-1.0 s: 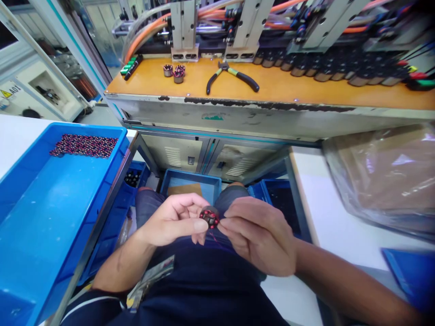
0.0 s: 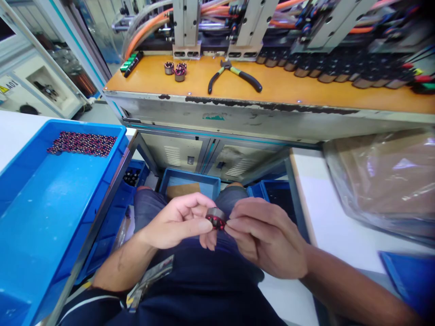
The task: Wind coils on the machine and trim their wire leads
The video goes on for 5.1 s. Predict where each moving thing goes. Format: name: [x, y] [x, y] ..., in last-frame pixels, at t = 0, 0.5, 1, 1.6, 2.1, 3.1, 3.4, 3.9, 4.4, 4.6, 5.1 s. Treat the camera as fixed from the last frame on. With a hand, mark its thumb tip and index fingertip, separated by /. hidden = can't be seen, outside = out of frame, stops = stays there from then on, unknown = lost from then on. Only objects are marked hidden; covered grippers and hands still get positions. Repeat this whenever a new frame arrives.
red-wire wound stator coil: [215, 219] [220, 220] [211, 204] [214, 204] [209, 200] [218, 202] [215, 205] [214, 206] [200, 204] [202, 209] [179, 190]
left hand: [213, 225]/[216, 217] [198, 215]/[207, 202] [212, 230]/[193, 213] [217, 225]/[207, 205] [213, 221]/[206, 201] [225, 223]/[221, 193] [216, 221]/[222, 196] [215, 220]/[218, 199] [203, 214]/[211, 203] [203, 217]/[213, 206] [180, 200]/[185, 194]
right hand: [229, 223]/[224, 227] [233, 215]/[231, 221] [232, 203]/[231, 209] [233, 208]/[231, 214] [219, 208]/[224, 223] [224, 204]/[220, 205] [227, 223]/[225, 221] [236, 211]/[238, 213] [238, 203]/[235, 198] [220, 208]/[216, 206] [214, 73]/[232, 50]

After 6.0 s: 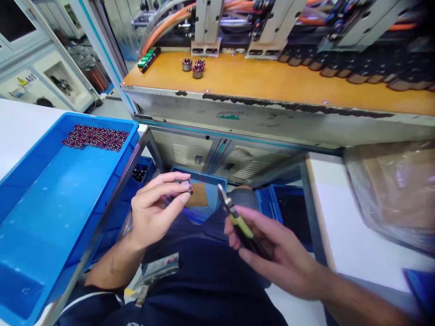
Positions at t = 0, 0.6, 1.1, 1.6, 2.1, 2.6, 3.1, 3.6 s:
red-wire wound stator coil: [186, 187] [193, 191] [192, 192] [192, 195] [196, 197] stops
black and green cutting pliers: [239, 225] [224, 224] [223, 226] [235, 224] [228, 229] stops
left hand: [186, 198]/[190, 190] [192, 203]/[197, 193] [192, 203]/[196, 194] [193, 208]/[179, 198] [195, 210]/[179, 200] [195, 209]/[181, 199] [193, 210]/[181, 198] [193, 208]/[183, 195]
right hand: [240, 245]/[230, 208] [235, 258]/[217, 209] [229, 251]/[212, 212] [238, 251]/[226, 210] [240, 260]/[223, 213] [235, 256]/[222, 210] [231, 252]/[215, 210] [235, 256]/[223, 210]

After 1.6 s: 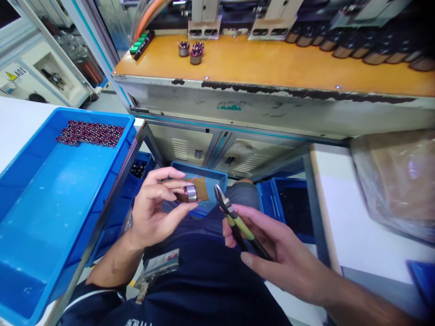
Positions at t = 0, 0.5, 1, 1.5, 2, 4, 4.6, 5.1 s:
red-wire wound stator coil: [190, 193] [194, 195] [196, 196] [194, 196] [194, 195] [70, 150] hidden hidden
black and green cutting pliers: [237, 222] [230, 228] [229, 226] [228, 225] [230, 226] [243, 55] [242, 44] [247, 53]
red-wire wound stator coil: [196, 56] [196, 56] [196, 56] [196, 56] [196, 56] [196, 56] [196, 56] [171, 64]
left hand: [192, 207]/[177, 198] [194, 208]/[176, 199] [194, 207]/[178, 198] [192, 208]/[178, 197] [192, 207]/[180, 194] [77, 147]/[73, 146] [178, 64]/[164, 30] [185, 59]/[152, 29]
right hand: [240, 250]/[228, 209] [242, 260]/[224, 212] [237, 257]/[223, 209] [233, 251]/[216, 209] [237, 255]/[224, 208] [238, 60]/[249, 55] [240, 47]/[242, 47] unknown

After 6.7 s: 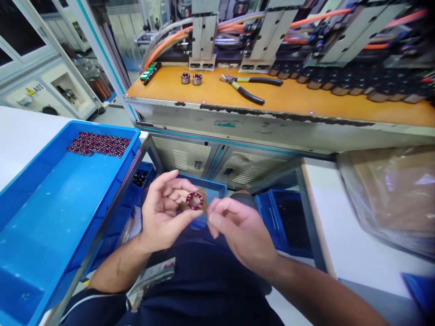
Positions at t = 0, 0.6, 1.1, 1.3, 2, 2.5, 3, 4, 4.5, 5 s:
red-wire wound stator coil: [195, 201] [209, 212] [208, 218] [211, 221] [209, 229] [213, 235] [212, 234] [209, 240] [212, 234] [214, 224]
left hand: [203, 214]/[181, 173] [209, 225]/[214, 207] [213, 231]/[214, 211] [216, 236]/[219, 214] [212, 248]/[216, 218] [218, 257]/[223, 225] [217, 269]/[223, 221] [212, 270]/[219, 237] [221, 261]/[222, 226] [209, 238]/[215, 218]
right hand: [209, 211]/[214, 219] [225, 211]/[225, 216] [225, 216]/[234, 227] [224, 222]/[235, 228] [222, 214]/[233, 225] [226, 226]/[232, 244] [226, 231]/[230, 244] [226, 245]/[222, 245] [226, 234]/[223, 238] [231, 230]/[229, 236]

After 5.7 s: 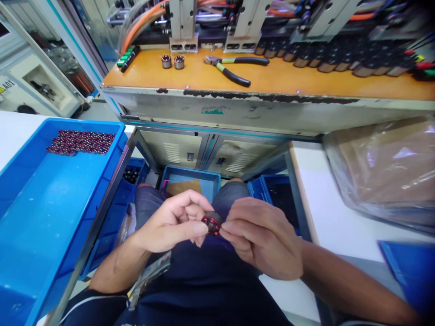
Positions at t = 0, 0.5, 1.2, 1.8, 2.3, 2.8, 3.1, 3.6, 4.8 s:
red-wire wound stator coil: [211, 224] [216, 221] [202, 211] [201, 206] [206, 226] [201, 205] [200, 198] [201, 203] [200, 190]
left hand: [209, 229]/[209, 215] [186, 232]/[187, 208] [203, 261]/[181, 228] [202, 220]/[208, 197] [189, 221]/[218, 218] [212, 225]/[189, 214] [209, 217]/[201, 200] [206, 222]/[198, 209] [199, 198]/[203, 176]
right hand: [227, 230]/[223, 233] [229, 220]/[228, 226] [223, 208]/[220, 210] [218, 214]/[218, 216] [221, 218]/[218, 223] [224, 203]/[221, 210] [218, 202]/[218, 213] [203, 215]/[192, 200] [201, 199]/[211, 201]

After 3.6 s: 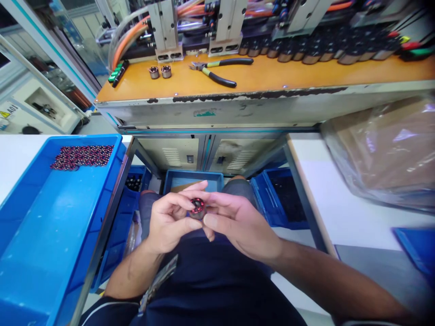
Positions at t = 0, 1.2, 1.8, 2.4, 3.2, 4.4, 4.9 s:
red-wire wound stator coil: [197, 208] [195, 195] [188, 197] [185, 207] [192, 209] [184, 204] [159, 193]
left hand: [204, 226]/[195, 214] [197, 203]/[194, 183] [188, 205]/[184, 189] [187, 218]/[175, 193] [194, 216]/[202, 205] [189, 214]/[191, 203] [164, 204]/[166, 197]
right hand: [200, 220]/[189, 206] [197, 204]/[206, 205] [201, 203]/[202, 211] [202, 215]/[209, 226] [211, 233]/[207, 232] [202, 199]/[207, 211] [177, 131]/[177, 130]

